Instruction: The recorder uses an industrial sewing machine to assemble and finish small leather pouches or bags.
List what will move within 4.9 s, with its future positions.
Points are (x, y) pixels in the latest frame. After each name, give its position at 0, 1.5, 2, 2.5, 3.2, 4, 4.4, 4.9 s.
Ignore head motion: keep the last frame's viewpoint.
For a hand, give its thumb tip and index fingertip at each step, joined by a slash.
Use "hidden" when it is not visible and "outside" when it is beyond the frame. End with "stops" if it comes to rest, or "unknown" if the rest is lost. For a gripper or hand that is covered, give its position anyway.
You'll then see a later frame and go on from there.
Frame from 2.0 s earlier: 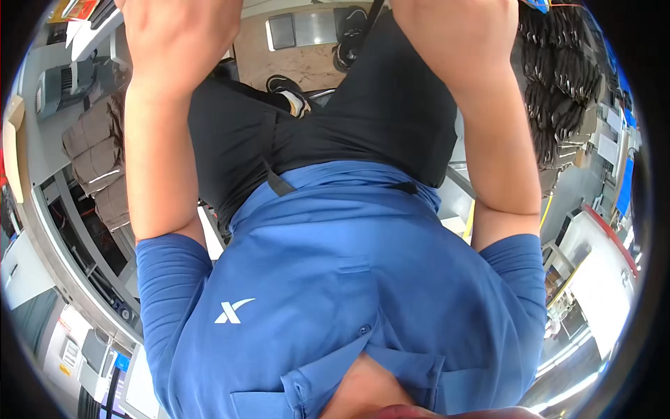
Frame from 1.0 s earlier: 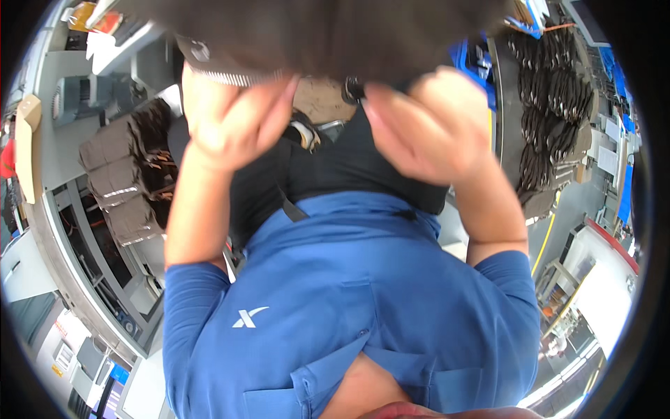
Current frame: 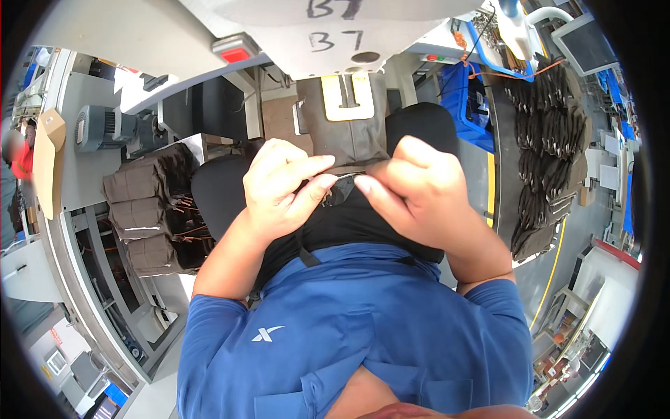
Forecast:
left hand: (332, 176)/(328, 162) (351, 174)/(345, 153) (353, 170)/(359, 147) (354, 172)/(365, 152) (346, 85)/(337, 58) (313, 65)/(318, 49) (325, 68)/(339, 54) (330, 66)/(339, 58)
right hand: (365, 186)/(379, 179) (373, 111)/(385, 136) (363, 65)/(376, 84) (390, 54)/(398, 75) (386, 145)/(381, 133) (430, 65)/(420, 57) (390, 44)/(393, 41) (381, 46)/(389, 52)

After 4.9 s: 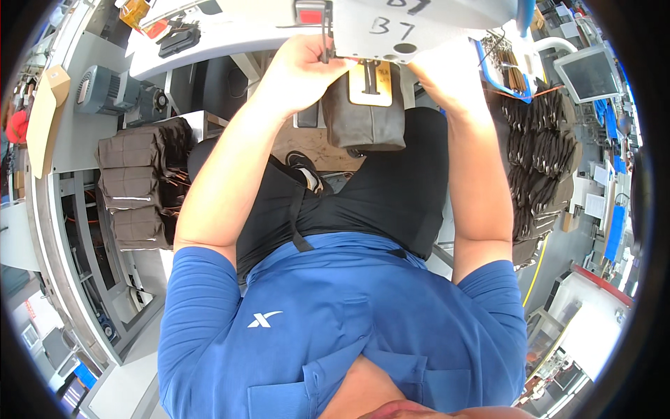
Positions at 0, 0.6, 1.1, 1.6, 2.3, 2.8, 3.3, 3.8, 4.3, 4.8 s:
dark brown zippered pouch: (364, 117) (363, 119) (357, 122) (348, 123) (341, 116) (336, 125) (338, 128) (337, 122) (358, 102) (355, 104)
left hand: (352, 58)/(360, 52) (351, 59)/(359, 53) (352, 67)/(360, 59) (351, 63)/(359, 51) (346, 63)/(349, 43) (335, 75)/(335, 55) (339, 76)/(339, 55) (315, 67)/(322, 55) (323, 58)/(325, 52) (314, 73)/(324, 54)
right hand: (401, 48)/(407, 54) (386, 92)/(381, 79) (384, 109)/(379, 94) (380, 107)/(379, 100) (370, 110)/(375, 104) (369, 114)/(371, 100) (371, 118)/(372, 107) (374, 131)/(379, 119) unknown

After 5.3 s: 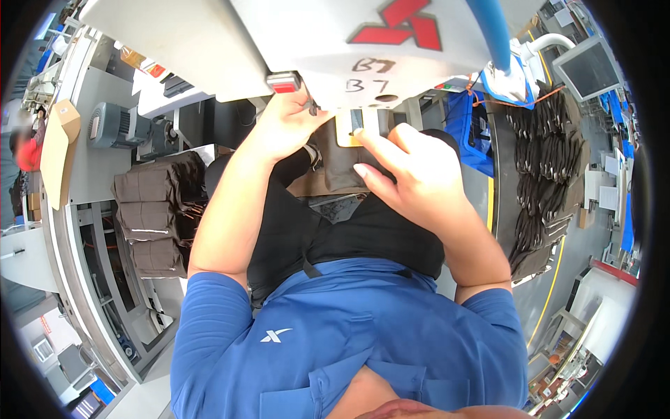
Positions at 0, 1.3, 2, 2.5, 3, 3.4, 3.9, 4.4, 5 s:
dark brown zippered pouch: (345, 160) (345, 159) (360, 139) (356, 140) (357, 164) (359, 173) (357, 229) (358, 242) (361, 247)
black strap tab with metal D-ring: (357, 119) (359, 120) hidden hidden (352, 124) (355, 127) (367, 203) (374, 218) (375, 236)
small thread snips: hidden hidden hidden hidden hidden hidden hidden (422, 165) (392, 162)
left hand: (333, 109)/(338, 89) (329, 108)/(333, 94) (309, 100)/(322, 87) (328, 112)/(330, 99) (355, 195)/(353, 168) (354, 215)/(356, 196) (362, 280)/(362, 265) (366, 289)/(365, 281) (367, 302)/(368, 292)
right hand: (370, 169)/(368, 136) (366, 172)/(365, 137) (374, 162)/(386, 116) (383, 156)/(398, 138) (377, 152)/(392, 174) (424, 93)/(428, 102) (449, 56)/(451, 51) (423, 165)/(410, 138) (409, 162)/(396, 144)

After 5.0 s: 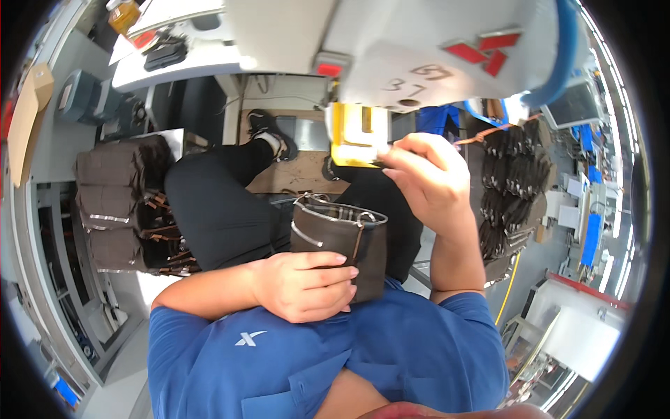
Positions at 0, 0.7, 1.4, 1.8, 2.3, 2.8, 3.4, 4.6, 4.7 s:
dark brown zippered pouch: (340, 246) (333, 240) (267, 228) (277, 231) (286, 242) (297, 254) (299, 231) (303, 236) (305, 236)
black strap tab with metal D-ring: (359, 236) (343, 222) hidden hidden hidden hidden hidden hidden hidden
left hand: (345, 302)/(348, 291) (333, 292)/(336, 282) (218, 227)/(196, 221) (234, 226)/(237, 209) (222, 252)/(244, 191) (233, 269)/(256, 181) (283, 251)/(286, 195) (289, 244)/(292, 203) (292, 244)/(292, 203)
right hand: (396, 165)/(389, 147) (369, 197)/(359, 188) (324, 226)/(327, 213) (328, 260)/(327, 253) (340, 285)/(339, 281) (354, 308)/(355, 300) (299, 237)/(313, 249) (303, 235)/(317, 261) (308, 228)/(323, 255)

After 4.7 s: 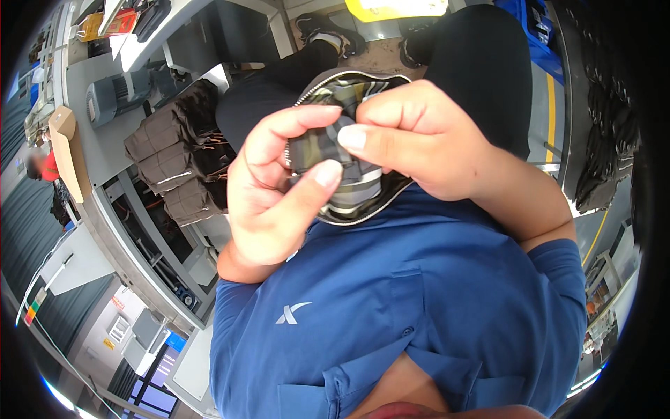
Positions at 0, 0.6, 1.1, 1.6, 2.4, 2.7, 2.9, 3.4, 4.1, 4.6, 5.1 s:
dark brown zippered pouch: (348, 149) (346, 141) (352, 142) (343, 138) (350, 135) (350, 139) (348, 138) (352, 135) (357, 142) (351, 137) (349, 140)
left hand: (328, 165)/(320, 103) (324, 164)/(298, 108) (347, 183)/(318, 126) (331, 176)/(296, 119) (333, 168)/(284, 100) (331, 167)/(288, 100) (331, 175)/(288, 106) (346, 176)/(308, 110) (360, 180)/(342, 99) (343, 167)/(303, 88) (341, 174)/(303, 94)
right hand: (345, 137)/(383, 173) (361, 151)/(389, 171) (363, 135)/(387, 157) (376, 166)/(405, 157) (373, 149)/(393, 155) (378, 170)/(397, 164) (395, 155)/(398, 143) (413, 181)/(390, 152) (418, 186)/(398, 160) (384, 125)/(401, 131) (361, 131)/(381, 133)

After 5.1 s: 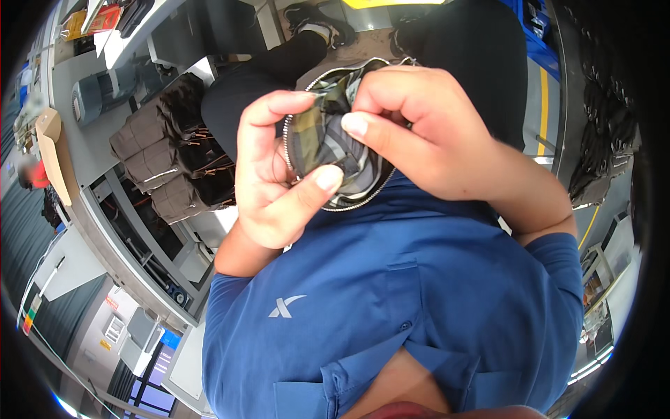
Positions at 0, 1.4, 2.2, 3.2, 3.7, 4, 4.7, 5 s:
dark brown zippered pouch: (340, 134) (285, 110) (258, 117) (265, 118) (173, 113) (116, 252) (220, 252) (244, 202)
left hand: (332, 170)/(291, 85) (253, 146)/(207, 125) (222, 149)/(214, 131) (213, 134)/(215, 124) (159, 187)/(162, 120) (105, 288)/(92, 264) (207, 262)/(202, 254) (231, 215)/(239, 226)
right hand: (353, 124)/(374, 127) (307, 93)/(292, 55) (298, 84)/(267, 73) (290, 94)/(284, 78) (229, 62)/(226, 42) (270, 133)/(267, 121) (270, 362)/(260, 349) outside

